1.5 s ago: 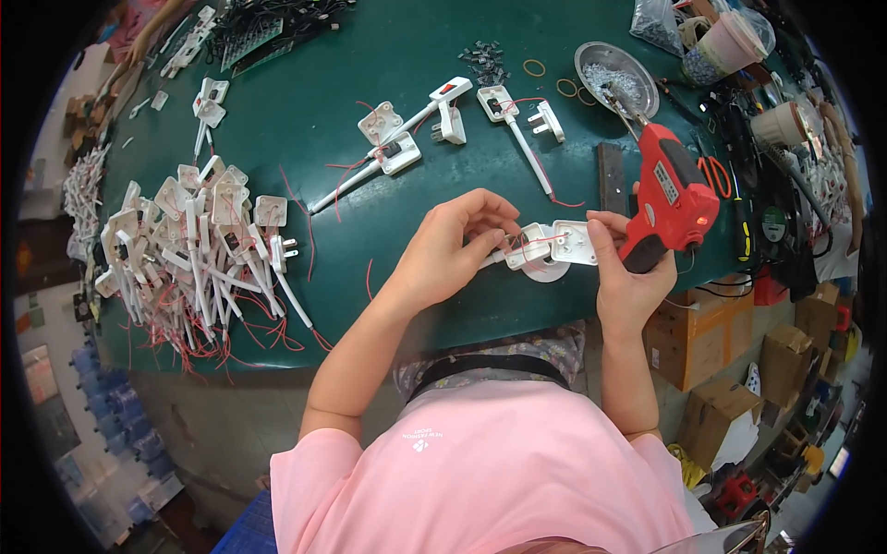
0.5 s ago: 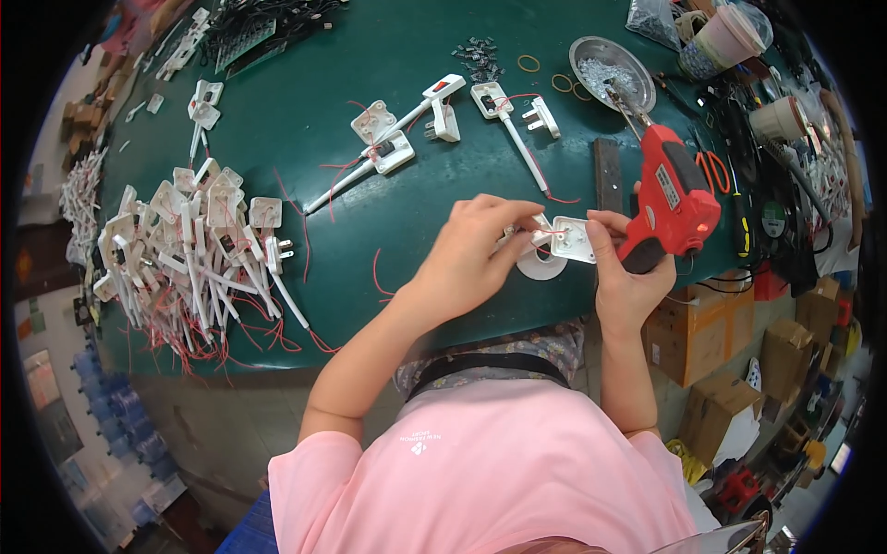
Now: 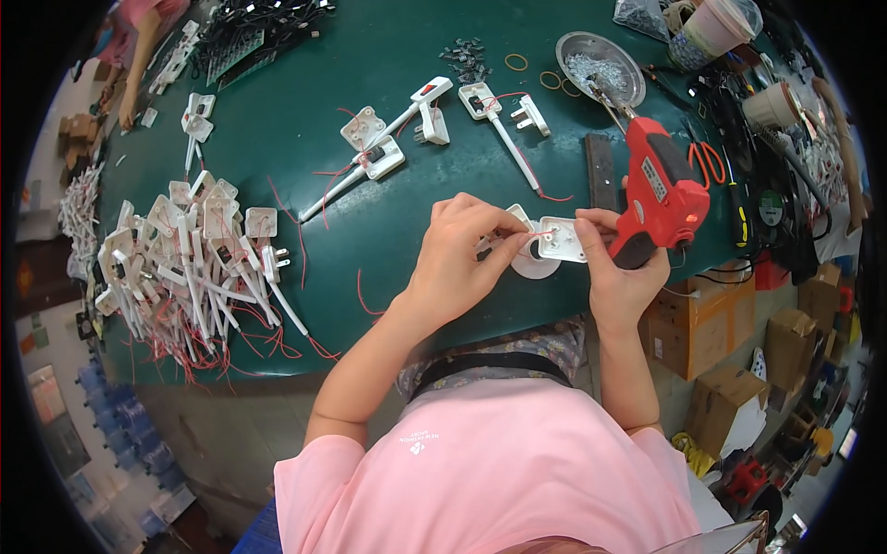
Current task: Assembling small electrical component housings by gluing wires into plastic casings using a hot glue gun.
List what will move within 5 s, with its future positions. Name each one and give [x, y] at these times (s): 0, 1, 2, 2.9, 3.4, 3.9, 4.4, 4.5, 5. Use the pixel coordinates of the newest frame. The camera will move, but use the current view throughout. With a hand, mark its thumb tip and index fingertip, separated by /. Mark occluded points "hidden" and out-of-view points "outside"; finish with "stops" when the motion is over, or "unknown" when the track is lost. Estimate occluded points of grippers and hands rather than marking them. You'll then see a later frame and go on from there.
red soldering gun: [660, 184] [600, 204] [682, 298] [663, 319] stops
white switch housing with stem and red wires: [510, 224] [489, 212] [469, 212] [475, 215] [478, 218] stops
white square plug cover: [561, 240] [521, 245] [509, 233] [517, 229] [523, 226] stops
left hand: [524, 242]/[519, 232] [508, 245]/[511, 237] [496, 243]/[496, 232] [504, 249]/[502, 235] [505, 250]/[506, 237] stops
right hand: [582, 220]/[591, 211] [544, 249]/[559, 232] [628, 341]/[646, 291] [621, 372]/[634, 325] [623, 372]/[642, 319] stops

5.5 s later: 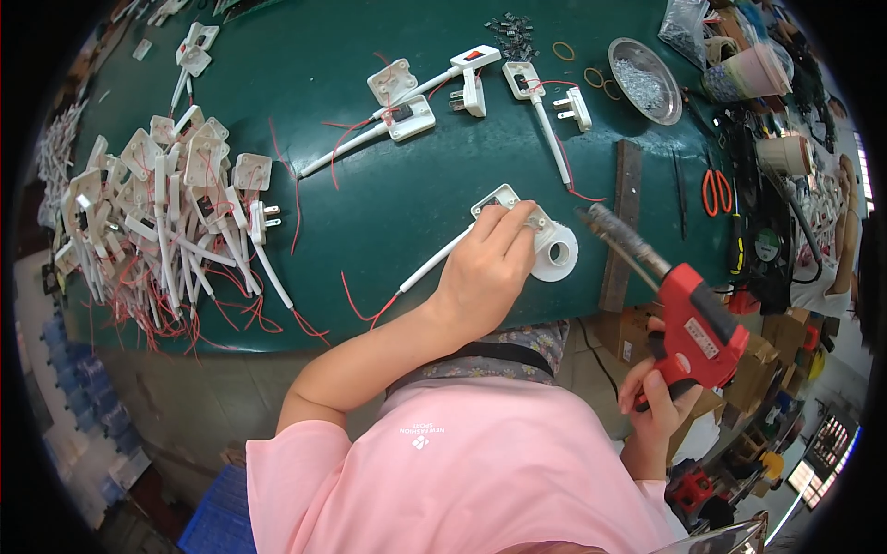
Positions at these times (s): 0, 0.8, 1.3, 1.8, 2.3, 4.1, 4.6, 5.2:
red soldering gun: [697, 327] [682, 224] [652, 203] [679, 197] [678, 217] [695, 213] [691, 222] [691, 227]
white square plug cover: [539, 224] [513, 227] [504, 219] [544, 241] stops
left hand: [525, 245]/[529, 229] [501, 230]/[504, 211] [483, 207]/[490, 194] unknown
right hand: [655, 367]/[667, 326] [634, 238]/[633, 201] [597, 229]/[597, 216] [649, 225]/[645, 180] [654, 248]/[642, 203] [675, 251]/[665, 204] [660, 251]/[658, 207] [662, 255]/[655, 213]

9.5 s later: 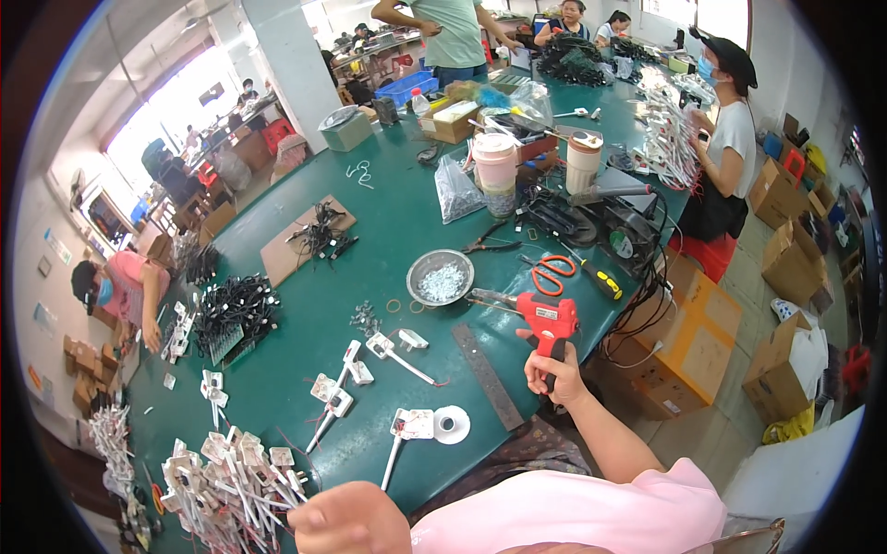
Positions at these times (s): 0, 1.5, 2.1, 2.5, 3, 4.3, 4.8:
red soldering gun: hidden [541, 319] [531, 320] [544, 321] [516, 338] [528, 343] [490, 354]
left hand: outside/[377, 545] [491, 115]/[513, 74] [493, 137]/[504, 89] [480, 410]/[472, 366] [446, 433]/[399, 397] [420, 438]/[397, 408] [411, 443]/[399, 426]

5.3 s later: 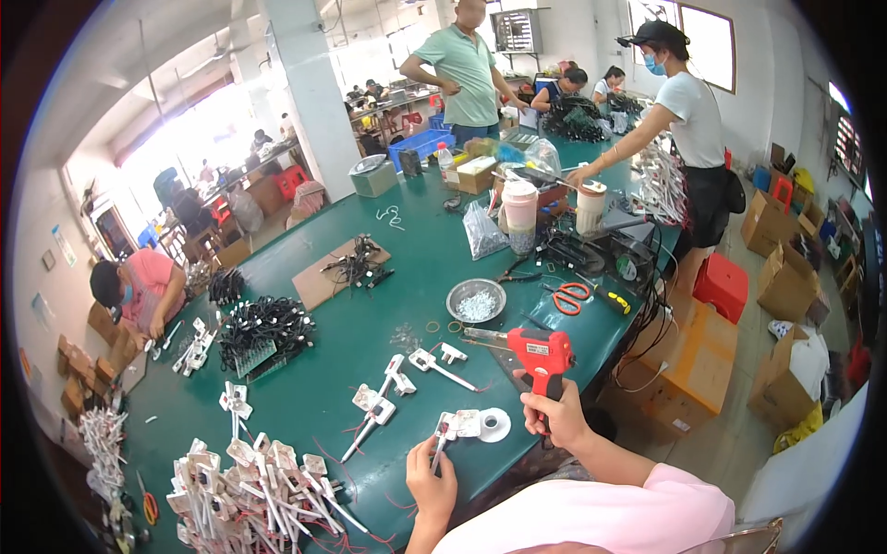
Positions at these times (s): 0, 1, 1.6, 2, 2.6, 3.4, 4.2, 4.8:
red soldering gun: [541, 353] [557, 335] [606, 337] [574, 347] [512, 344] [502, 343] [510, 356] [453, 320]
white switch housing with stem and red wires: [446, 428] [431, 440] [439, 434] [446, 429] [449, 428] [448, 436] [446, 426] [447, 427]
left hand: [441, 454]/[434, 437] [425, 468]/[418, 455] [473, 336]/[446, 285] [451, 425]/[431, 404] [457, 436]/[443, 419] [456, 445]/[454, 440] [447, 430]/[445, 429] [448, 432]/[446, 429]
right hand: [524, 397]/[515, 376] [546, 372]/[534, 357] [584, 372]/[577, 353] [559, 390]/[548, 372] [498, 384]/[498, 383] [493, 384]/[491, 377] [495, 407]/[499, 394] [459, 367]/[456, 348]

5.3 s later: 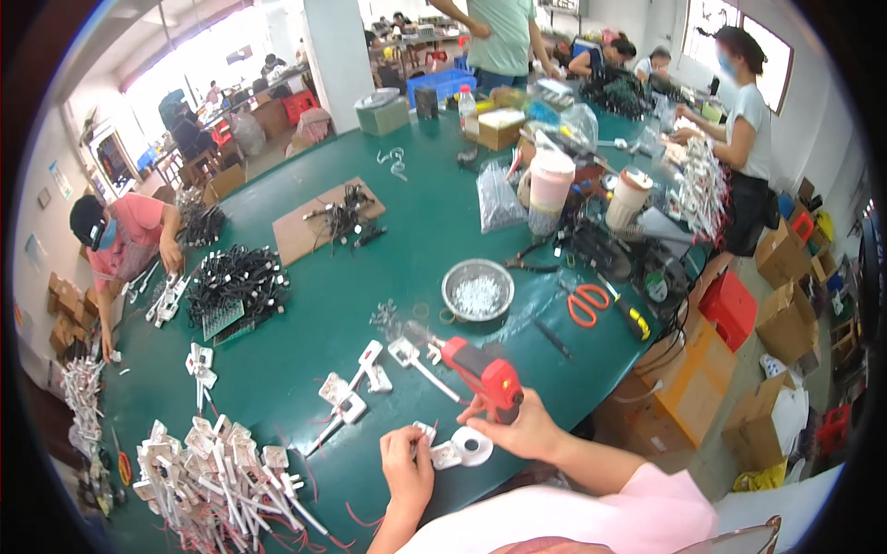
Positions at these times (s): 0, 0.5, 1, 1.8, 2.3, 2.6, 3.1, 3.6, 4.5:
red soldering gun: [482, 374] [488, 379] [492, 380] [499, 384] [508, 358] [503, 371] [549, 382] [558, 383] [579, 388]
white square plug cover: [445, 454] [445, 454] [445, 454] [445, 454] [445, 454] [445, 454] [445, 454] [445, 454] [466, 440]
left hand: [424, 441]/[421, 438] [423, 440]/[420, 436] [417, 439]/[418, 435] [407, 437]/[407, 437] [412, 429]/[411, 425] [408, 432]/[411, 428] [405, 436]/[410, 432] [425, 449]/[414, 425] [481, 450]/[464, 429]
right hand: [469, 426]/[471, 410] [473, 427]/[476, 407] [476, 428]/[477, 410] [481, 428]/[486, 417] [475, 421]/[485, 395] [469, 434]/[478, 407] [504, 442]/[513, 416] [515, 440]/[523, 417] [531, 436]/[538, 416]

